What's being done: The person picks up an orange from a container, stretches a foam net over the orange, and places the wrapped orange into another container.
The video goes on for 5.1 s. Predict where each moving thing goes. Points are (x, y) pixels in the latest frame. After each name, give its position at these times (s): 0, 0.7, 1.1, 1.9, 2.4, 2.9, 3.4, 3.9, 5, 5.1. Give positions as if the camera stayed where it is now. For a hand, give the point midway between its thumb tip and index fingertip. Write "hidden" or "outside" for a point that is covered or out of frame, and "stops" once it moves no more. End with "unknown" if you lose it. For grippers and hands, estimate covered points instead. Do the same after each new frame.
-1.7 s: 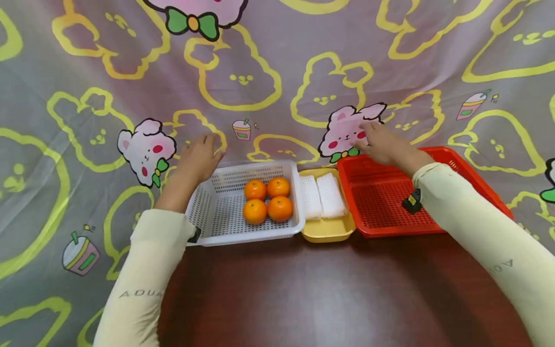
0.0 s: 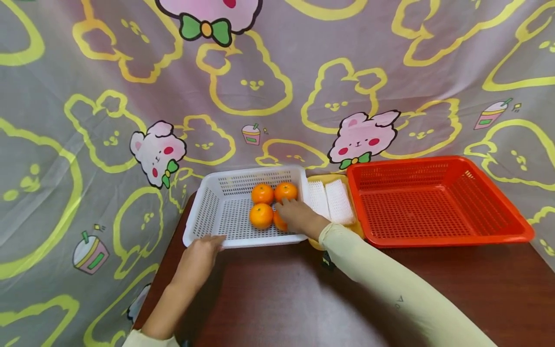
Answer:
orange: (282, 220) (292, 217) (311, 220) (332, 244) (337, 266) (340, 282) (343, 284) stops
left hand: (223, 243) (284, 215) (308, 219) (332, 245) (339, 266) (342, 280) (346, 283) stops
right hand: (281, 216) (290, 217) (312, 223) (335, 246) (341, 268) (344, 281) (347, 285) (340, 261) (320, 199) (319, 201)

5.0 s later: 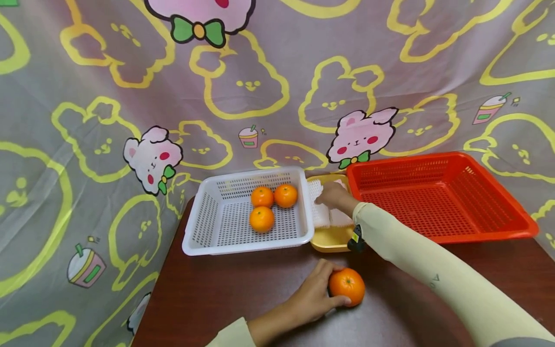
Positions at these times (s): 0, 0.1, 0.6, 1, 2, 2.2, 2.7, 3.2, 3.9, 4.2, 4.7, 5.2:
white foam net: (317, 202) (317, 202) (318, 197) (331, 187) (351, 232) (349, 238) (347, 250) (352, 250) (353, 252) (354, 248) (355, 256) (350, 273)
left hand: (349, 286) (349, 286) (351, 285) (347, 268) (341, 241) (340, 240) (344, 242) (347, 241) (343, 254) (341, 255) (326, 248) (325, 269)
right hand: (320, 200) (319, 202) (322, 200) (334, 188) (346, 241) (349, 246) (349, 250) (349, 255) (347, 252) (355, 248) (360, 253) (357, 268)

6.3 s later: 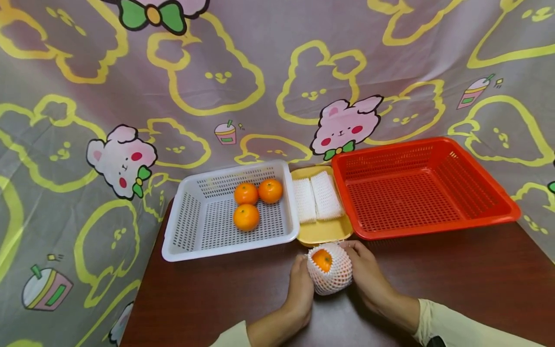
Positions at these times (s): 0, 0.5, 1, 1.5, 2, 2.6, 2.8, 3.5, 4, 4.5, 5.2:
orange: (329, 267) (326, 265) (318, 249) (327, 238) (327, 239) (333, 243) (333, 243) (364, 180) (365, 177) (361, 183) (362, 182)
white foam net: (330, 269) (327, 268) (318, 253) (327, 241) (327, 242) (333, 245) (333, 246) (360, 179) (361, 177) (358, 183) (359, 182)
left hand: (312, 257) (316, 251) (309, 236) (304, 226) (317, 238) (322, 242) (323, 240) (359, 236) (377, 240) stops
right hand: (341, 247) (335, 248) (330, 242) (331, 240) (332, 239) (336, 242) (337, 241) (363, 181) (364, 178) (358, 183) (360, 181)

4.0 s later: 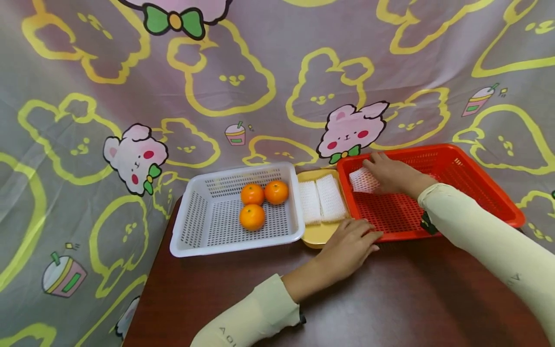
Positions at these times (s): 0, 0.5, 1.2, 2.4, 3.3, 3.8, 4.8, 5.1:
orange: (252, 217) (252, 217) (252, 217) (252, 217) (252, 217) (252, 217) (245, 229) (244, 225)
left hand: (381, 241) (380, 237) (382, 238) (376, 238) (231, 239) (219, 246) (218, 246) (220, 241)
right hand: (369, 182) (363, 186) (365, 184) (365, 178) (273, 194) (245, 213) (243, 228) (243, 226)

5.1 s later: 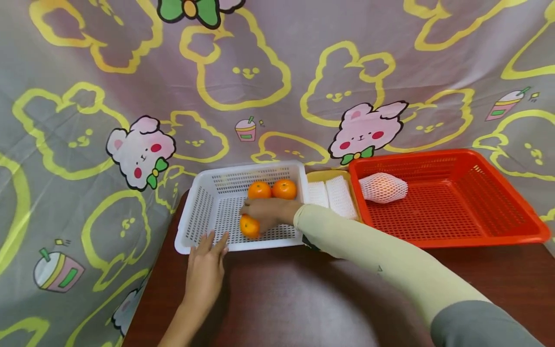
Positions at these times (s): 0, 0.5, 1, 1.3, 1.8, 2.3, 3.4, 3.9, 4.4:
orange: (251, 225) (274, 214) (319, 228) (337, 240) (345, 274) (341, 277) stops
left hand: (227, 240) (263, 222) (314, 230) (333, 244) (342, 276) (338, 275) stops
right hand: (250, 225) (273, 216) (318, 231) (334, 243) (349, 276) (346, 279) (345, 277) (316, 196) (318, 193)

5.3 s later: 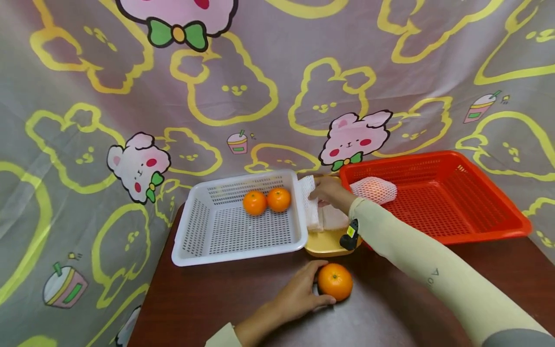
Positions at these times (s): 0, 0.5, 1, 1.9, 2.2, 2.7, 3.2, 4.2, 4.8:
white foam net: (309, 200) (320, 202) (331, 237) (328, 251) (326, 254) (326, 258) (327, 259) (339, 263) (333, 276)
left hand: (332, 282) (334, 265) (319, 233) (322, 242) (324, 244) (324, 249) (325, 247) (329, 263) (316, 265)
right hand: (309, 196) (322, 197) (332, 236) (336, 252) (333, 253) (330, 254) (331, 251) (341, 249) (336, 256)

